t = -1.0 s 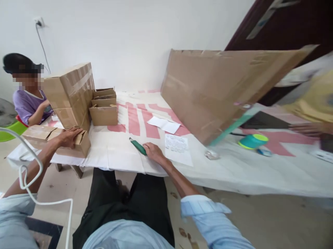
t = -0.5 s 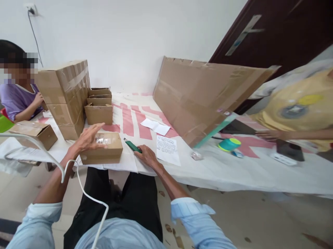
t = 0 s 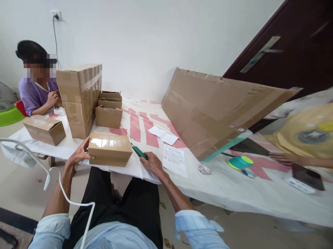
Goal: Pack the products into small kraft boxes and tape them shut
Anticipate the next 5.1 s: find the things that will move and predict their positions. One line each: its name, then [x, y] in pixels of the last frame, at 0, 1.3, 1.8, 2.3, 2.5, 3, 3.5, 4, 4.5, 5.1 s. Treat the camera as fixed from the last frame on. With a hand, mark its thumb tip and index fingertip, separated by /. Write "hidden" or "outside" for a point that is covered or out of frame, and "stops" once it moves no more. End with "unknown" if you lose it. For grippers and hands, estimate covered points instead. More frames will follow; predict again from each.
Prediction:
small kraft box: [110, 150] [120, 154] [122, 154] [125, 148] [118, 146] [113, 145] [114, 144] [113, 145] [113, 145] [112, 148]
green utility knife: [139, 152] [145, 154] stops
small white sticker: hidden hidden hidden [134, 120] [171, 127] [191, 165] [186, 158] [183, 160] [183, 158] hidden
left hand: [96, 158]/[93, 135] [124, 161]/[115, 137] [125, 161]/[116, 138] [121, 160]/[112, 137] [111, 154]/[102, 135] [105, 153]/[96, 135] [106, 154]/[97, 134] [104, 155]/[95, 135] [104, 157]/[95, 136] [100, 158]/[91, 139]
right hand: [142, 158]/[143, 156] [116, 149]/[116, 150] [115, 148]/[113, 150] [133, 122]/[136, 127] [173, 126]/[175, 132] [192, 165]/[190, 168] [186, 159]/[184, 161] [185, 160]/[182, 163] [185, 162]/[181, 160] [189, 160]/[184, 158]

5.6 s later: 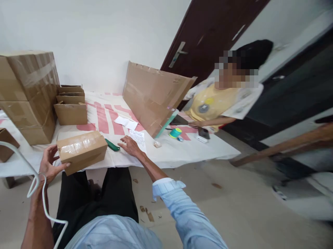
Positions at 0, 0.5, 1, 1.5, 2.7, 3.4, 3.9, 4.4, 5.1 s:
small kraft box: [83, 151] [83, 156] [81, 158] [81, 159] [85, 159] [85, 158] [85, 157] [85, 153] [83, 153]
green utility knife: [112, 145] [112, 146] [89, 139] [69, 147] [74, 143] [74, 144] [104, 136] [114, 151] hidden
left hand: [71, 164]/[57, 147] [72, 168]/[61, 154] [73, 171]/[65, 154] [73, 171]/[67, 153] [76, 171]/[69, 151] [76, 171]/[70, 151] [75, 169]/[68, 147] [74, 167]/[64, 139] [74, 166]/[63, 140]
right hand: [120, 144]/[121, 142] [115, 148]/[115, 149] [102, 136]/[104, 140] [82, 141]/[84, 144] [82, 140]/[85, 142] [80, 142]/[84, 145] [105, 135]/[109, 135] [114, 144]/[112, 145] [97, 158]/[98, 164]

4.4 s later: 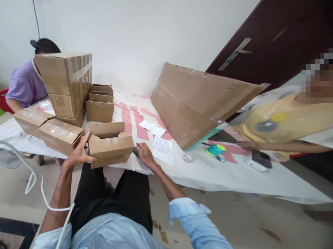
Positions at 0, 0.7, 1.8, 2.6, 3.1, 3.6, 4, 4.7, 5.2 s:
small kraft box: [110, 147] [109, 146] [110, 147] [115, 149] [115, 149] [115, 149] [115, 149] [115, 149] [120, 142]
purple tissue pack: hidden [112, 146] [111, 146] [120, 136] [108, 106] [107, 112] [106, 101] [104, 101] [101, 117]
left hand: [96, 157]/[91, 130] [97, 157]/[90, 131] [96, 157]/[90, 132] [94, 145]/[92, 123] [103, 112]/[101, 106] [102, 110]/[98, 119] [103, 99]/[98, 109] [100, 107]/[99, 93] [98, 119]/[98, 111]
right hand: [136, 144]/[134, 145] [120, 154]/[120, 160] [122, 147]/[121, 149] [126, 124]/[129, 125] [127, 96]/[116, 103] [114, 107]/[110, 112] [115, 100]/[111, 103] [117, 119]/[120, 103] [126, 131]/[129, 134]

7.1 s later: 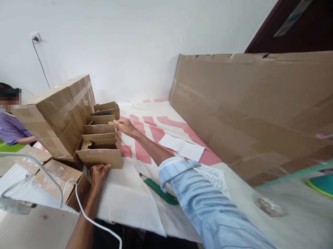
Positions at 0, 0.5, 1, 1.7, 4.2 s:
small kraft box: [103, 152] [102, 153] [102, 149] [103, 138] [92, 150]
small kraft box: [61, 185] [61, 185] [61, 185] [61, 185] [92, 189]
green utility knife: [158, 190] [158, 190] [158, 190] [153, 187] [159, 180]
right hand: [112, 121]/[115, 129] [112, 110]/[111, 116] [115, 111]/[113, 116] [156, 193]/[151, 181] [157, 179]/[158, 176]

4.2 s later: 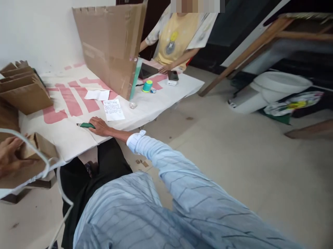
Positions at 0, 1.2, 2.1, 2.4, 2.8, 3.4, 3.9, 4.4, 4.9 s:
small kraft box: [32, 159] [61, 150] [59, 157] [59, 155] [59, 153] [59, 153] [59, 154] [57, 145] [54, 148]
green utility knife: [87, 125] [95, 133] [79, 151] stops
small white sticker: hidden hidden [51, 167] [51, 158] [47, 150] [46, 143] [44, 131] [40, 113] [122, 105]
left hand: [41, 151]/[36, 133] [59, 164]/[35, 150] [67, 169]/[43, 153] [68, 167]/[45, 152] [69, 158]/[46, 144] [71, 156]/[47, 143] [71, 157]/[47, 143] [69, 158]/[45, 145] [51, 166]/[29, 154]
right hand: [88, 127]/[88, 125] [94, 133]/[95, 133] [56, 141]/[55, 138] [55, 141]/[53, 140] [48, 150]/[45, 152] [49, 144]/[55, 145] [51, 140]/[54, 143] [35, 114]/[43, 116] [121, 105]/[124, 107]

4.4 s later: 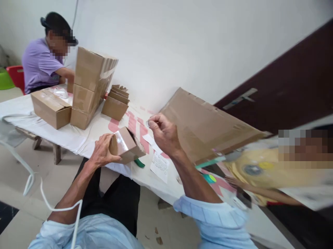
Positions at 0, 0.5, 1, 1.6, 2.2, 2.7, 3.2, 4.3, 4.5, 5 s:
small kraft box: [126, 145] [112, 141] [111, 140] [110, 141] [110, 140] [114, 143] hidden [118, 154] stops
green utility knife: [139, 163] [139, 163] [139, 163] [139, 163] [139, 163] [139, 163] [148, 152] [152, 143] [140, 141] [129, 140]
small white sticker: [148, 124] [183, 166] [161, 160] [153, 156] [152, 156] hidden hidden hidden hidden hidden
left hand: [119, 159]/[115, 136] [103, 150]/[98, 130] [104, 149]/[99, 131] [102, 152]/[95, 131] [101, 151]/[96, 130] [104, 148]/[96, 128] unknown
right hand: [147, 122]/[146, 125] [183, 166]/[183, 169] [162, 163]/[161, 164] [154, 158]/[152, 159] [153, 157]/[151, 156] [154, 159]/[149, 159] [135, 149]/[136, 148] [131, 144]/[128, 146] [125, 141]/[121, 144] [117, 140]/[118, 143]

